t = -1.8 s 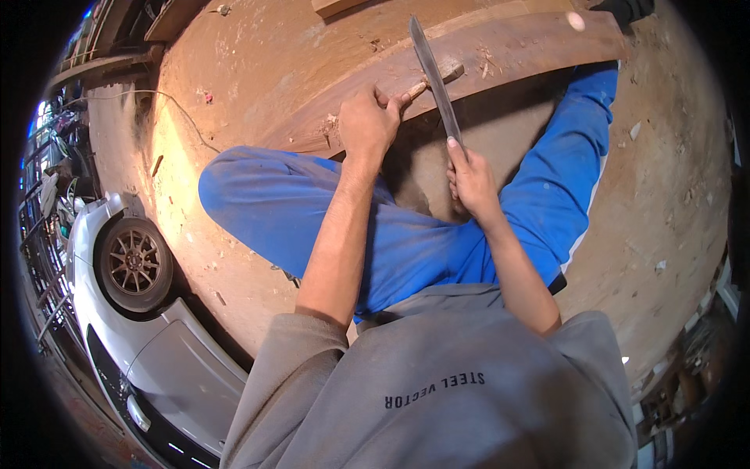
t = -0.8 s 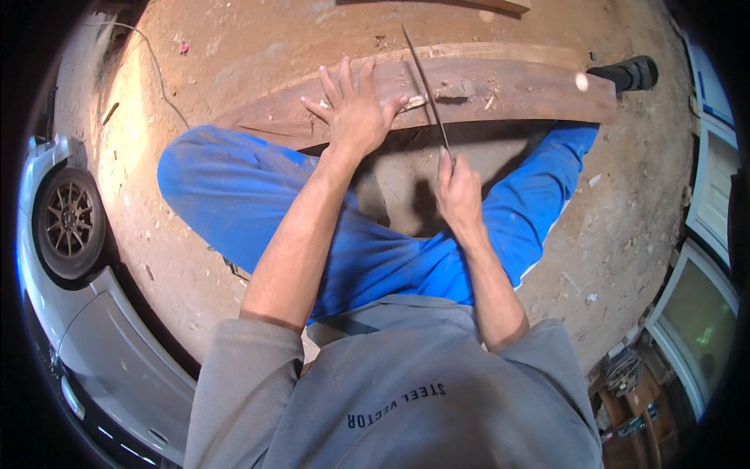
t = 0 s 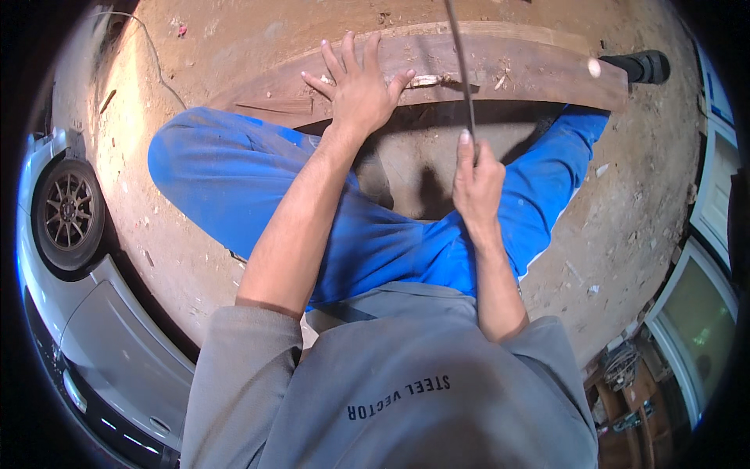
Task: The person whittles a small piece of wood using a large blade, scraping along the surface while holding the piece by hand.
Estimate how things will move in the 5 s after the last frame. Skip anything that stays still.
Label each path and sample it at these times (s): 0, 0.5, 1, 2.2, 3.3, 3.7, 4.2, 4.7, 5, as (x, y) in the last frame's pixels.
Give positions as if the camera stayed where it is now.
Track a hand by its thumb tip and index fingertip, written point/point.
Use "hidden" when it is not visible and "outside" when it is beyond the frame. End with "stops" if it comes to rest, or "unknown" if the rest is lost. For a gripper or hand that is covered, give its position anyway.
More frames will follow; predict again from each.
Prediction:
machete with wooden handle: (468, 96) (460, 125) (457, 121) (455, 107) (480, 116) (442, 91) (442, 93) (443, 92) (477, 70)
small whittled piece of wood: (424, 80) (428, 82) (427, 81) (438, 78) (448, 69) (447, 73) (442, 78) (441, 77) (449, 74)
left hand: (410, 76)/(375, 36) (411, 78)/(374, 37) (409, 75)/(374, 37) (426, 85)/(414, 69) (422, 66)/(422, 58) (424, 70)/(417, 64) (421, 69)/(415, 64) (423, 70)/(416, 66) (433, 74)/(424, 71)
right hand: (465, 139)/(466, 160) (479, 147)/(461, 182) (475, 146)/(457, 181) (472, 148)/(445, 178) (487, 155)/(461, 169) (458, 144)/(458, 163) (452, 151)/(449, 171) (456, 151)/(452, 172) (483, 156)/(470, 170)

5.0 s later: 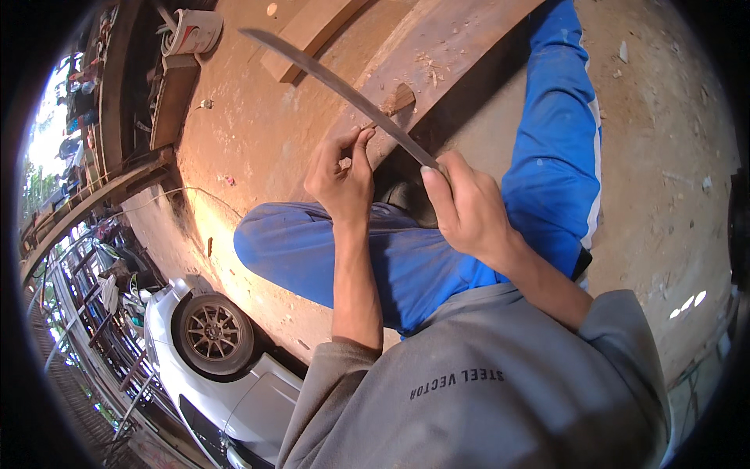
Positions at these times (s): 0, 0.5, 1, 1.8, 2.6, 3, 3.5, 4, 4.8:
machete with wooden handle: (373, 113) (385, 124) (390, 124) (397, 135) (389, 125) (405, 127) (410, 115) (418, 110) (420, 102)
small whittled piece of wood: (377, 121) (378, 126) (382, 125) (378, 128) (377, 125) (383, 124) (393, 111) (401, 109) (407, 106)
left hand: (367, 132)/(358, 137) (368, 135)/(358, 140) (367, 134)/(359, 142) (359, 143)/(350, 149) (355, 144)/(348, 152) (366, 141)/(357, 143) (386, 129)/(373, 127) (401, 123)/(387, 121) (406, 122)/(389, 124)
right hand: (426, 172)/(443, 182) (434, 173)/(450, 187) (433, 176)/(450, 189) (435, 169)/(456, 184) (428, 175)/(446, 191) (437, 156)/(446, 193) (441, 140)/(438, 173) (447, 138)/(453, 170) (442, 131)/(460, 156)

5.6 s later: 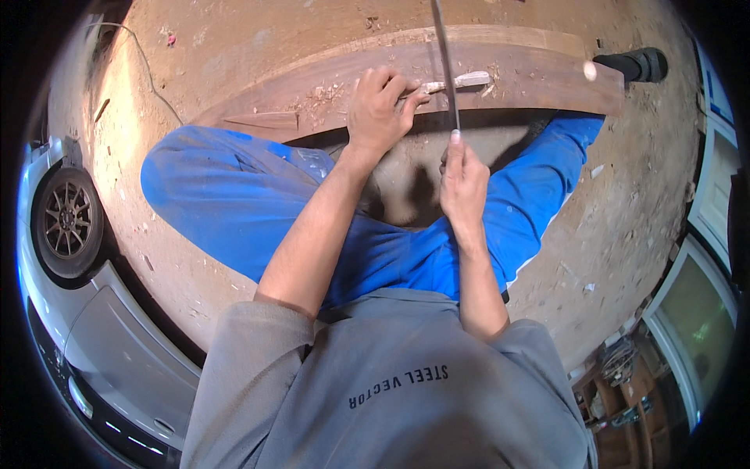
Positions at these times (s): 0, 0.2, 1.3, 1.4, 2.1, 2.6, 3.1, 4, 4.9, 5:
machete with wooden handle: (451, 94) (504, 98) (481, 95) (477, 93) (462, 108) (503, 100) (509, 84) (471, 98) (494, 131) (502, 133)
small whittled piece of wood: (438, 87) (438, 87) (438, 84) (438, 83) (441, 81) (437, 80) (436, 82) (431, 83) (413, 93) (410, 95)
left hand: (426, 98)/(414, 89) (426, 98)/(413, 88) (428, 96)/(414, 88) (428, 96)/(414, 88) (430, 94)/(416, 87) (428, 95)/(414, 87) (430, 94)/(416, 88) (432, 95)/(417, 86) (395, 104)/(395, 88) (400, 106)/(396, 88)
right hand: (457, 139)/(451, 163) (482, 140)/(465, 162) (469, 141)/(464, 148) (455, 151)/(463, 153) (449, 148)/(444, 167) (468, 138)/(470, 150) (498, 145)/(476, 159) (473, 147)/(477, 166) (480, 173)/(481, 170) (486, 178)/(488, 171)

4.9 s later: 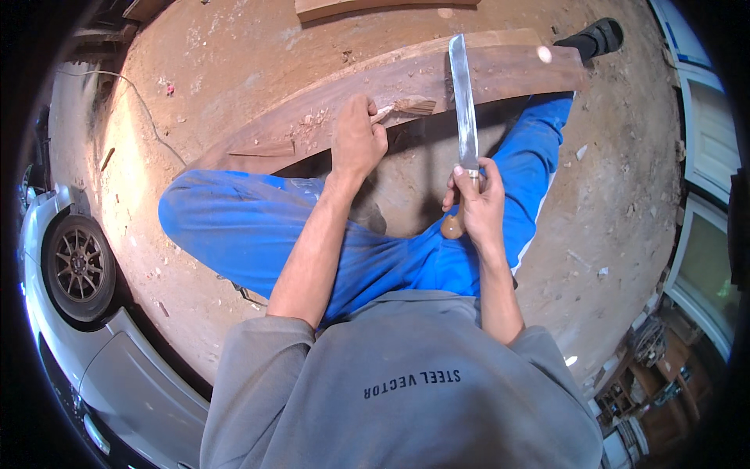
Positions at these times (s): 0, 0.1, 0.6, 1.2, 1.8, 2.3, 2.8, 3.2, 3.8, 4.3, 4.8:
machete with wooden handle: (465, 127) (470, 125) (433, 115) (423, 111) (423, 145) (417, 134) (405, 128) (401, 136) (450, 130) (467, 124) (420, 127)
small whittled piece of wood: (390, 109) (388, 111) (396, 116) (394, 114) (388, 112) (390, 109) (386, 108) (384, 117) (389, 114) (390, 112) (368, 109)
left hand: (377, 122)/(374, 107) (381, 123)/(375, 107) (393, 119)/(383, 127) (391, 108)/(385, 120) (372, 103)/(370, 140) (383, 113)/(369, 120) (380, 110)/(367, 116) (377, 109)/(366, 116) (388, 116)/(378, 114) (386, 121)/(382, 113) (363, 122)/(362, 115)
right hand: (460, 166)/(462, 165) (465, 167)/(467, 162) (440, 180)/(442, 165) (441, 170)/(441, 158) (427, 196)/(421, 196) (417, 165)/(409, 178) (410, 171)/(411, 179) (409, 172)/(418, 177) (428, 170)/(429, 174) (442, 165)/(437, 168) (420, 177)/(416, 181)

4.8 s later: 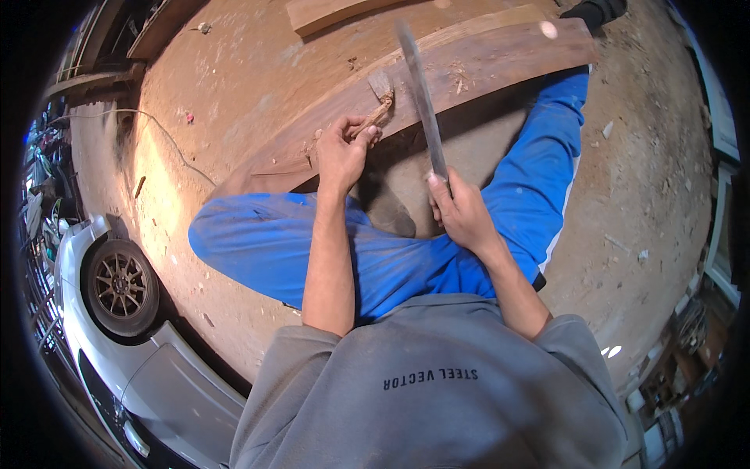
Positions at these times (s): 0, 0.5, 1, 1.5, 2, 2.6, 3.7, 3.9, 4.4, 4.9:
machete with wooden handle: (429, 127) (426, 129) (414, 144) (452, 133) (431, 127) (433, 110) (418, 113) (419, 112) (403, 106) (422, 109)
small whittled piece of wood: (377, 115) (378, 122) (375, 137) (391, 126) (397, 107) (409, 98) (398, 98) stops
left hand: (374, 128)/(372, 121) (377, 139)/(386, 143) (374, 140)/(387, 151) (392, 134)/(384, 128) (390, 115)/(390, 104) (406, 100)/(408, 94) (393, 98)/(389, 98) (395, 97)/(390, 98) (390, 104)/(385, 105) (391, 102)/(387, 104)
right hand: (435, 178)/(433, 182) (445, 170)/(451, 170) (448, 174)/(460, 174) (463, 175)/(472, 165) (443, 177)/(451, 160) (456, 154)/(443, 170) (439, 153)/(439, 176) (445, 151)/(439, 172) (431, 154)/(433, 173) (437, 147)/(439, 169)

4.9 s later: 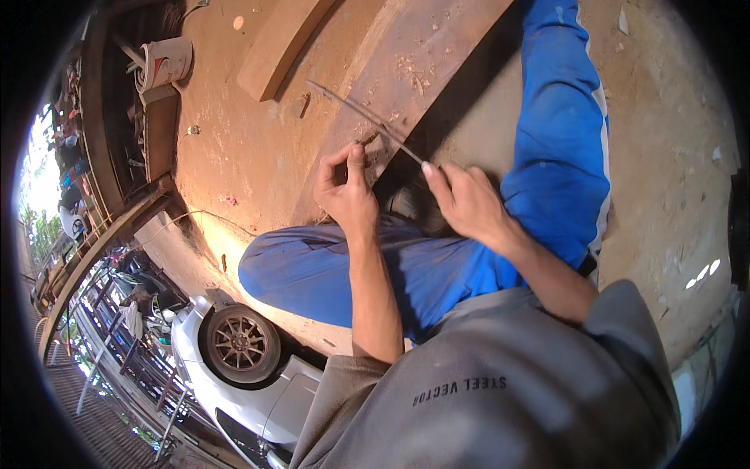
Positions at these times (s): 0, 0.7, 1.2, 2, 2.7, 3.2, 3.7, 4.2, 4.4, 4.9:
machete with wooden handle: (389, 135) (378, 147) (368, 147) (370, 148) (372, 147) (372, 151) (391, 141) (390, 140) (381, 144) (379, 142)
left hand: (357, 146)/(357, 147) (360, 156)/(359, 155) (369, 155)/(368, 155) (369, 152)/(365, 153) (362, 157)/(360, 157) stops

